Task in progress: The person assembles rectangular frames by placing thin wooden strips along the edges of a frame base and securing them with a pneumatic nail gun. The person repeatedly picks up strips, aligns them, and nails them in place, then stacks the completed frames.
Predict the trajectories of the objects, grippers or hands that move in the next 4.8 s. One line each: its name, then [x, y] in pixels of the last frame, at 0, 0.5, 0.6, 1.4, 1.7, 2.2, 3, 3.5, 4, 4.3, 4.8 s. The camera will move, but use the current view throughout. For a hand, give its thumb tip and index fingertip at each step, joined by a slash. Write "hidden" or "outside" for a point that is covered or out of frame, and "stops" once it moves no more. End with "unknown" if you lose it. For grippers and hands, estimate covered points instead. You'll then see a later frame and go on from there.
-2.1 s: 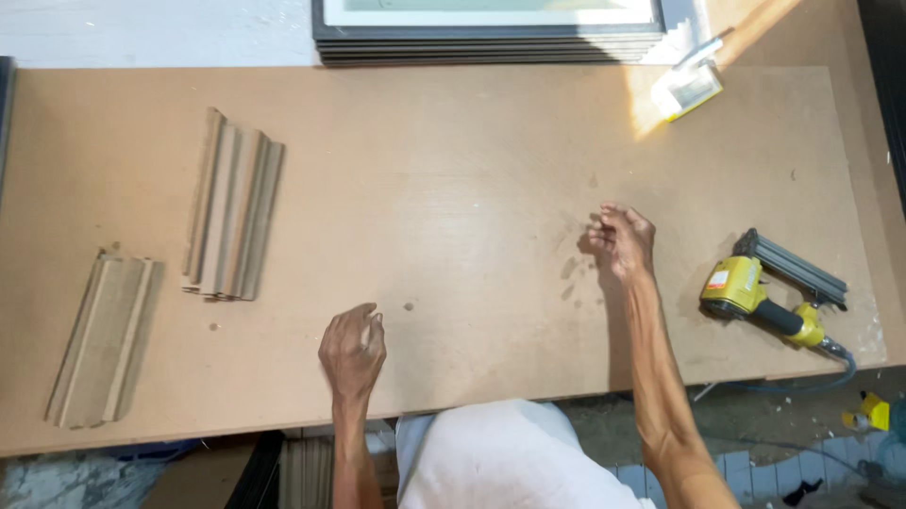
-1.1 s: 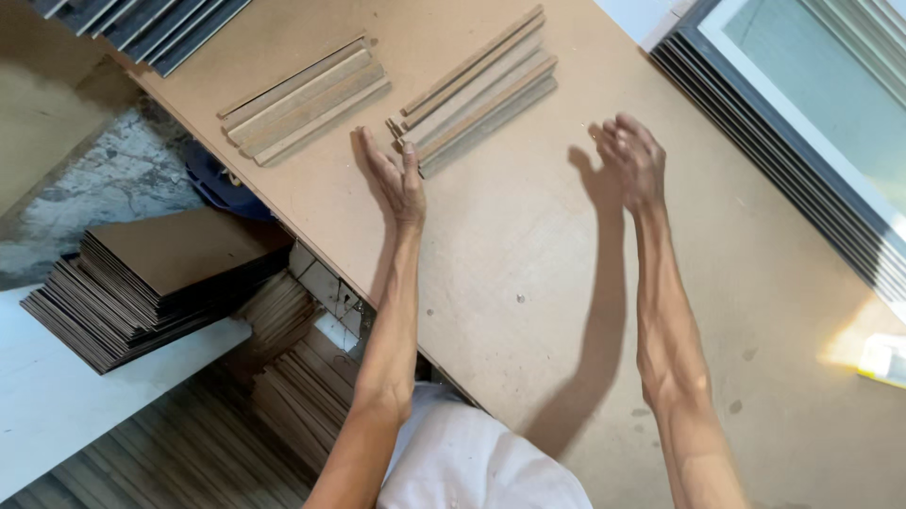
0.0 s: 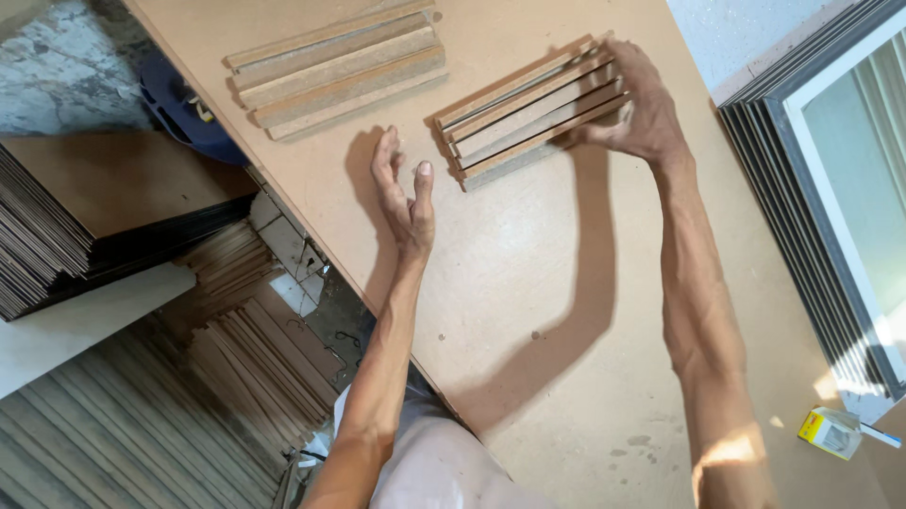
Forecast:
bundle of short wooden strips: [535, 113] [554, 108] [557, 106] [526, 184] [457, 270] [359, 332] [340, 275] [321, 209] [303, 182] stops
left hand: [429, 166]/[392, 133] [293, 312]/[282, 297] [281, 319]/[270, 305] [423, 322]/[408, 297] [413, 298]/[414, 266] [300, 365]/[329, 332] [290, 265]/[258, 264] [294, 198]/[265, 196] [290, 263]/[264, 257] [276, 368]/[253, 384] [246, 375]/[213, 404]
right hand: [578, 132]/[609, 39] [559, 150]/[525, 76] [561, 149]/[528, 76] [504, 231]/[526, 166] [436, 304]/[477, 256] [325, 394]/[337, 334] [315, 304]/[302, 274] [268, 216]/[275, 205] [282, 248]/[292, 220] [277, 337]/[281, 320] [252, 387]/[255, 378]

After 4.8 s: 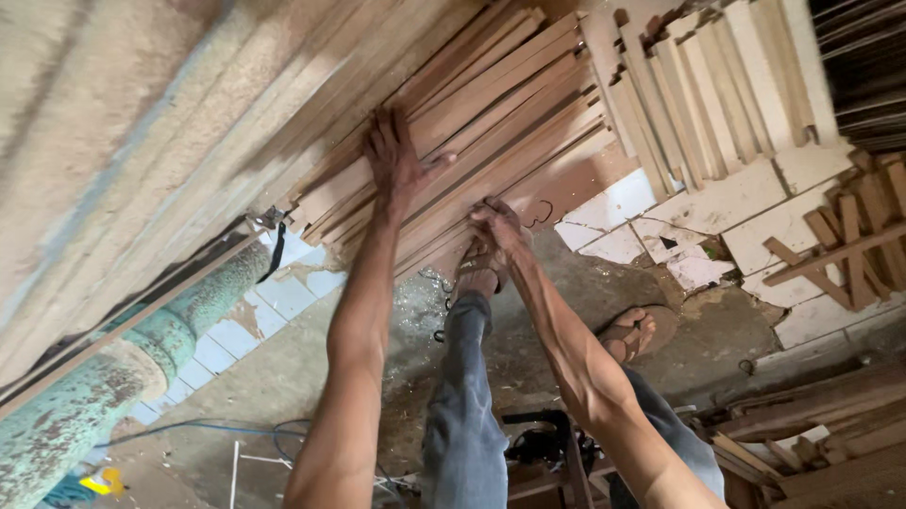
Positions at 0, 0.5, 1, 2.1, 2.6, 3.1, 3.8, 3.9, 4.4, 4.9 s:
bundle of long wooden strips: [460, 141] [467, 164] [478, 174] outside outside outside outside outside outside outside
left hand: [470, 156]/[397, 83] [460, 189]/[395, 128] [475, 232]/[419, 185] unknown
right hand: [457, 195]/[464, 178] [459, 194]/[450, 187] [466, 193]/[459, 192] outside outside outside outside outside outside outside

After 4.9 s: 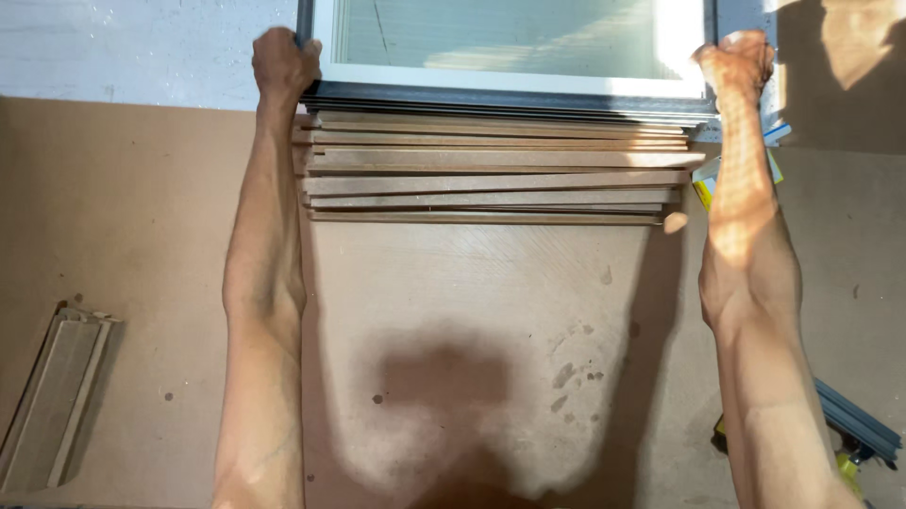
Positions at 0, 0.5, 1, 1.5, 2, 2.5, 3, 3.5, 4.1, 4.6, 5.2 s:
dark rectangular frame with white mat: [507, 31] [479, 157] [486, 378] [475, 387] stops
yellow pneumatic nail gun: [842, 438] [842, 438] [842, 438] [798, 437] [811, 410] [805, 422] [768, 399] [756, 403] [658, 391] [654, 392] [556, 388]
long thin wooden strip: hidden hidden hidden [486, 232] [480, 263] [488, 319] [486, 302] [480, 311] [471, 313] stops
left hand: [320, 32]/[305, 50] [255, 198]/[243, 210] [304, 414]/[289, 417] [470, 198]/[470, 178] [467, 252]/[468, 241] [467, 308]/[471, 299] [513, 291]/[532, 279] [520, 307]/[537, 297] [525, 305]/[535, 307] [526, 306]/[536, 307] [500, 302]/[517, 295]
right hand: [699, 54]/[718, 43] [707, 221]/[708, 218] [692, 434]/[698, 425] [836, 447]/[829, 447] [820, 392]/[856, 391] [795, 374]/[812, 378] [805, 363]/[814, 364] [777, 401]/[799, 390] [675, 394]/[685, 390] [672, 408]/[681, 406] [592, 397]/[602, 389]

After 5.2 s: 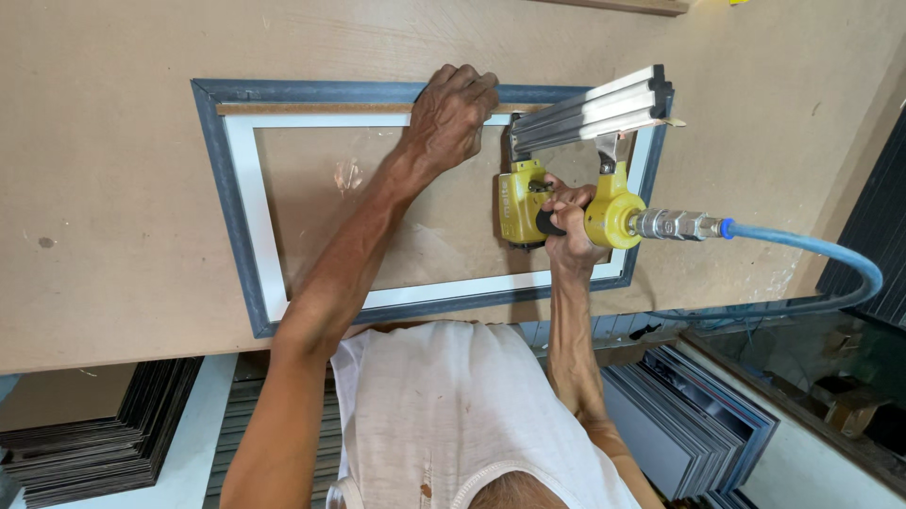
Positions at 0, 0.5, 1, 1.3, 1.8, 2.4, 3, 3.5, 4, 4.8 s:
yellow pneumatic nail gun: [566, 191] [519, 197] [439, 192] [454, 202] [475, 175] [443, 138] [397, 149] [416, 133] [349, 103] [359, 174]
long thin wooden strip: [436, 107] [451, 107] [456, 106] [459, 109] [441, 85] stops
short thin wooden strip: hidden hidden hidden hidden hidden outside [237, 223] [260, 167] [282, 163] [284, 175]
left hand: [470, 104]/[490, 96] [428, 95]/[447, 89] [362, 100]/[381, 91] [369, 111]/[389, 101] [161, 116]/[149, 91] [40, 222]/[5, 214] [247, 193]/[241, 192] [254, 161]/[238, 152] [273, 178]/[257, 169] [278, 230]/[267, 220]
right hand: [565, 207]/[579, 198] [514, 215]/[528, 205] [442, 209]/[449, 199] [456, 227]/[465, 215] [490, 189]/[495, 190] [458, 141]/[460, 130] [398, 152]/[402, 152] [428, 138]/[424, 130] [383, 118]/[377, 115] [394, 192]/[393, 192]

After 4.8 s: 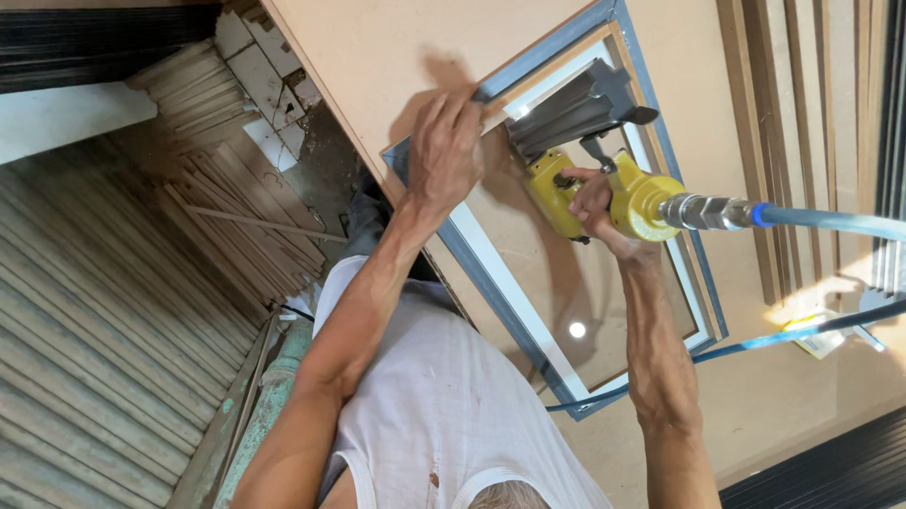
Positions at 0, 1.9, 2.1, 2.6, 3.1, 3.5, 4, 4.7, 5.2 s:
dark rectangular frame with white mat: [566, 205] hidden [575, 262] [589, 266] stops
yellow pneumatic nail gun: [595, 173] [610, 461] [607, 460] [605, 478] [600, 476] [590, 473] [611, 474] [636, 395] [622, 373]
short thin wooden strip: [512, 102] [738, 486] stops
long thin wooden strip: hidden hidden [740, 165] [726, 179] [645, 248] [647, 244] [652, 240] [647, 230] [648, 230]
right hand: [591, 208]/[601, 208] [613, 464]/[618, 473] [608, 464]/[613, 472] [617, 477]/[625, 491] [609, 480]/[614, 489] [592, 478]/[597, 486] [603, 483]/[612, 490] [624, 403]/[628, 412] [605, 381]/[615, 389]

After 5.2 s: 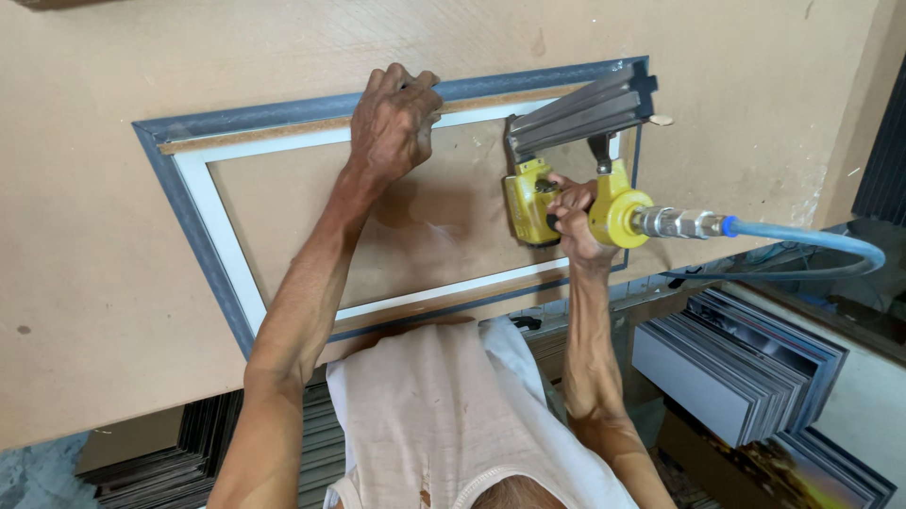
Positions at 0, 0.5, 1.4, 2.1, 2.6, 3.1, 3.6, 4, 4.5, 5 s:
yellow pneumatic nail gun: [571, 187] [544, 180] [401, 202] [466, 174] [437, 134] [391, 128] [392, 141] [395, 141] [396, 140] [404, 142]
long thin wooden strip: [396, 116] [394, 115] [397, 110] [381, 102] stops
short thin wooden strip: hidden hidden hidden hidden hidden hidden [57, 258] [139, 216] [216, 220] [218, 213]
left hand: [427, 114]/[435, 104] [424, 103]/[443, 93] [308, 119]/[324, 103] [195, 133]/[186, 107] outside [4, 212]/outside [82, 260]/[44, 260] [149, 241]/[141, 229] [241, 246]/[224, 235] [243, 239]/[213, 234]
right hand: [570, 209]/[581, 207] [544, 205]/[553, 213] [408, 225]/[411, 215] [477, 185]/[483, 175] [451, 133]/[453, 128] [404, 132]/[400, 116] [405, 150]/[402, 142] [404, 148]/[401, 138] [412, 155]/[409, 149] [427, 152]/[422, 150]

